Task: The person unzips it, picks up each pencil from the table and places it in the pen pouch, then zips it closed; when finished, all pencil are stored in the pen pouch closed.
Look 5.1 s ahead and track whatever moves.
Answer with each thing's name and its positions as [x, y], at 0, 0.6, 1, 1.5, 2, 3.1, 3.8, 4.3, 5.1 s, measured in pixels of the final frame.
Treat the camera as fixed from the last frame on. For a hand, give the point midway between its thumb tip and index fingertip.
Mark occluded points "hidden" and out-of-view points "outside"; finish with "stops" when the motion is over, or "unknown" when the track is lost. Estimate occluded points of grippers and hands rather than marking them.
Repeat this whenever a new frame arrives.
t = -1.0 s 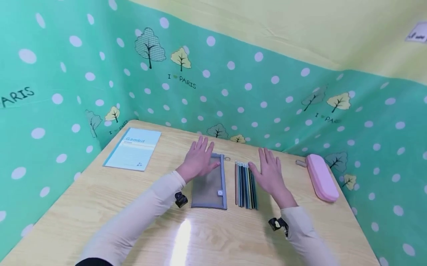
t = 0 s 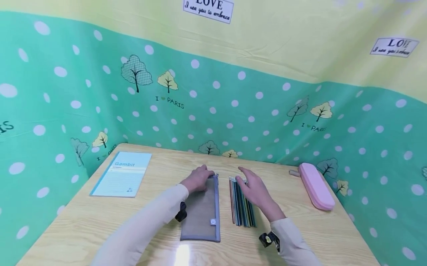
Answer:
gray mesh zipper pen pouch: [202, 208] [202, 213] [201, 212] [201, 211] [200, 211] [204, 206] [201, 200] [200, 201] [209, 193]
left hand: [207, 183] [213, 179] [214, 177] [213, 176] [212, 177] [202, 170] [196, 165] [194, 166] [195, 159]
right hand: [235, 173] [219, 179] [214, 177] [215, 176] [217, 178] [219, 202] [226, 223] [227, 227] [232, 209]

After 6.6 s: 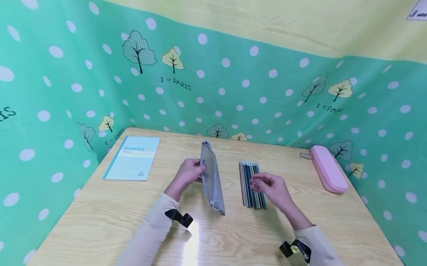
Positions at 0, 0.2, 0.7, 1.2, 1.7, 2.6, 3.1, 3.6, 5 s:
light blue pencil: [263, 194] [263, 194] [263, 194] [251, 183] [253, 184] [233, 177] [201, 173] [175, 174] [169, 173]
right hand: [252, 179] [262, 174] [262, 176] [259, 179] [259, 181] [250, 167] [233, 160] [218, 156] [209, 155]

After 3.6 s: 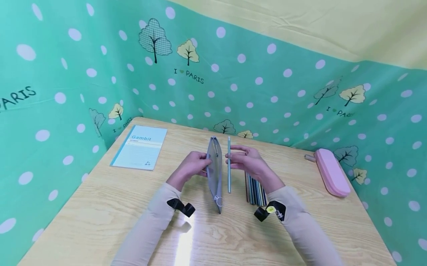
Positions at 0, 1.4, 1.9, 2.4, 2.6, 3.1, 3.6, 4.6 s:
light blue pencil: [229, 165] [218, 163] [218, 165] [213, 168] [213, 169] [218, 168] stops
right hand: [228, 152] [219, 151] [218, 154] [223, 152] [234, 151] [257, 162] [265, 167] [262, 173]

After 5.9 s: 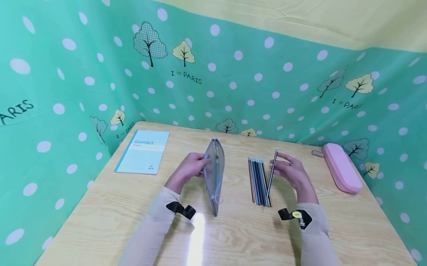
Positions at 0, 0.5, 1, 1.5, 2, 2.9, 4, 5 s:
dark blue striped pencil: [272, 174] [275, 173] [268, 173] [260, 172] [252, 169] [237, 164] [226, 160] [223, 162]
right hand: [275, 158] [279, 157] [274, 155] [265, 154] [257, 151] [243, 144] [231, 141] [224, 147]

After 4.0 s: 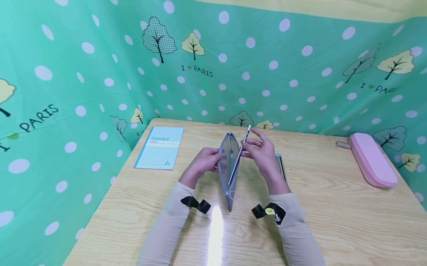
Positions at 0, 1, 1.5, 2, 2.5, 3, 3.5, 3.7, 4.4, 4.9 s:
dark blue striped pencil: [240, 156] [236, 158] [231, 168] stops
black and yellow striped pencil: [284, 171] [284, 171] [284, 171] [284, 171] [284, 171] [284, 171] [284, 171] [284, 180] [285, 179] [283, 175]
right hand: [244, 136] [238, 142] [249, 140] [274, 152] [282, 161] [284, 163] [282, 165] [282, 165] [284, 164] [286, 157]

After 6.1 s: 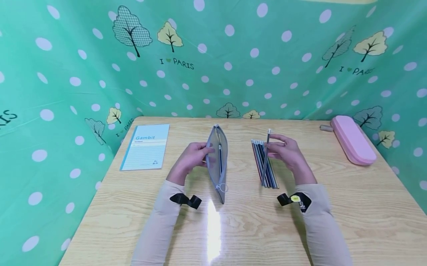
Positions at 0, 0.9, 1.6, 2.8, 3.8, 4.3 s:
black and yellow striped pencil: [266, 158] [249, 157] [230, 152] [218, 152] stops
right hand: [267, 140] [253, 135] [232, 129] [218, 129] stops

